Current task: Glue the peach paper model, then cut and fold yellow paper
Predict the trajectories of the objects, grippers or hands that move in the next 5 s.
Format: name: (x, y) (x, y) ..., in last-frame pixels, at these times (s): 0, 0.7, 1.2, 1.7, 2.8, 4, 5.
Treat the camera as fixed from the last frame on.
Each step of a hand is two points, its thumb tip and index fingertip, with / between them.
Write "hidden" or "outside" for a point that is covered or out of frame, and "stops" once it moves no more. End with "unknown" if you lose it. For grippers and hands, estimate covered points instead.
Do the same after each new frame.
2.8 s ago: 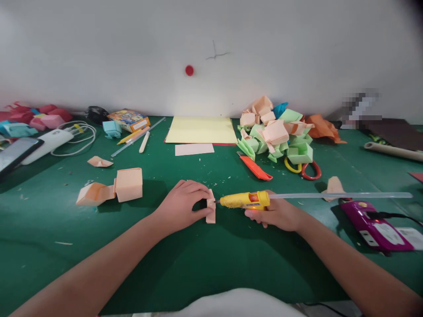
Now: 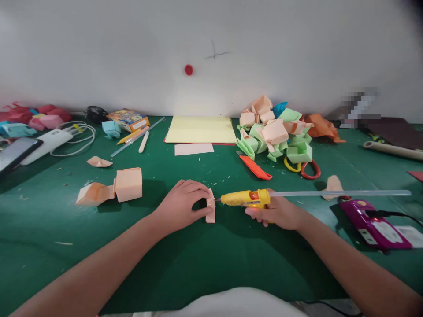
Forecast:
left hand: (210, 208)/(211, 200) (210, 209)/(212, 201) (209, 212)/(213, 203) (218, 216)/(197, 210) (207, 205)/(204, 205) (210, 204)/(210, 203) (210, 205)/(211, 202)

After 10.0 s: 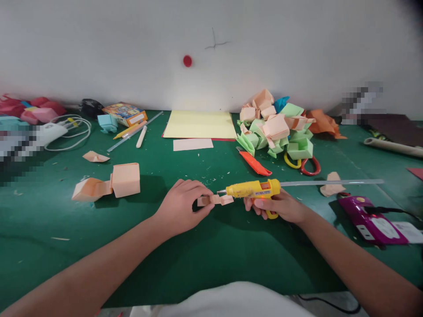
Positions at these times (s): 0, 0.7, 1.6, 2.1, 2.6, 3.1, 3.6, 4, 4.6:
yellow hot glue gun: (258, 189) (258, 189) (259, 186) (255, 185) (261, 182) (277, 172) (267, 184) (263, 189) (288, 198)
folded peach paper strip: (215, 200) (215, 200) (213, 195) (215, 197) (211, 188) (205, 183) (200, 175) (200, 175) (203, 177)
left hand: (211, 202)/(211, 198) (210, 204)/(210, 200) (210, 198)/(210, 195) (210, 199)/(211, 195) (205, 190)/(205, 189) (199, 186)/(199, 184) (194, 179)/(195, 176) (195, 179)/(195, 177) (197, 181)/(197, 179)
right hand: (252, 203)/(249, 209) (252, 202)/(248, 206) (253, 203)/(252, 208) (249, 200)/(248, 204) (254, 199)/(252, 203) (267, 185)/(263, 191) (268, 194)/(269, 185) (272, 198)/(268, 186) (302, 205)/(289, 191)

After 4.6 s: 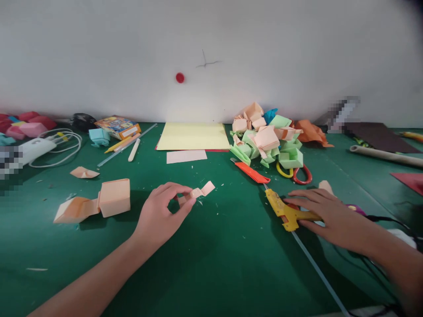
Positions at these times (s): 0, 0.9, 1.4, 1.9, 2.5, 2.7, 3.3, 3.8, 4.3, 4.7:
yellow hot glue gun: (284, 211) (313, 213) stops
folded peach paper strip: (197, 193) (216, 226) (217, 220) (223, 212) (224, 210) (223, 209) (233, 201) (242, 193) (243, 187) (245, 186)
boxy peach paper model: (101, 202) (101, 202) (101, 202) (101, 202) (141, 192) (152, 194) (177, 204) (182, 207) (201, 239) (204, 265)
left hand: (191, 198)/(191, 195) (210, 229)/(213, 223) (204, 222)/(207, 209) unknown
right hand: (299, 217)/(285, 203) (227, 239)/(224, 221) (229, 227)/(226, 219) (236, 217)/(232, 211) (236, 215)/(233, 209) (236, 215)/(233, 210) (244, 208)/(240, 199) (248, 195)/(248, 189) (251, 190)/(251, 187) (252, 188)/(252, 186)

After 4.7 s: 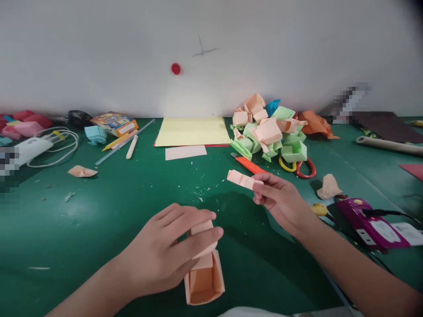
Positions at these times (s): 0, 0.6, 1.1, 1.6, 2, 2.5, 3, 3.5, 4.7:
folded peach paper strip: (245, 181) (246, 182) (250, 175) (232, 210) (220, 222) (216, 225) (217, 229) (218, 231) (216, 234)
boxy peach paper model: (204, 264) (208, 289) (213, 247) (214, 236) (217, 242) (216, 244) (218, 248) stops
left hand: (195, 241)/(218, 236) outside/(237, 312) (200, 257)/(229, 251) (207, 236)/(201, 188) (214, 239)/(206, 192) (213, 237)/(208, 194) (211, 238)/(210, 200) (213, 239)/(211, 203) (212, 239)/(212, 207)
right hand: (253, 184)/(253, 181) (254, 184)/(255, 180) (257, 182)/(261, 182) (249, 203)/(254, 206) (241, 215)/(245, 225) (238, 224)/(237, 240) (242, 225)/(223, 233) (245, 226)/(216, 235) (245, 227)/(217, 235)

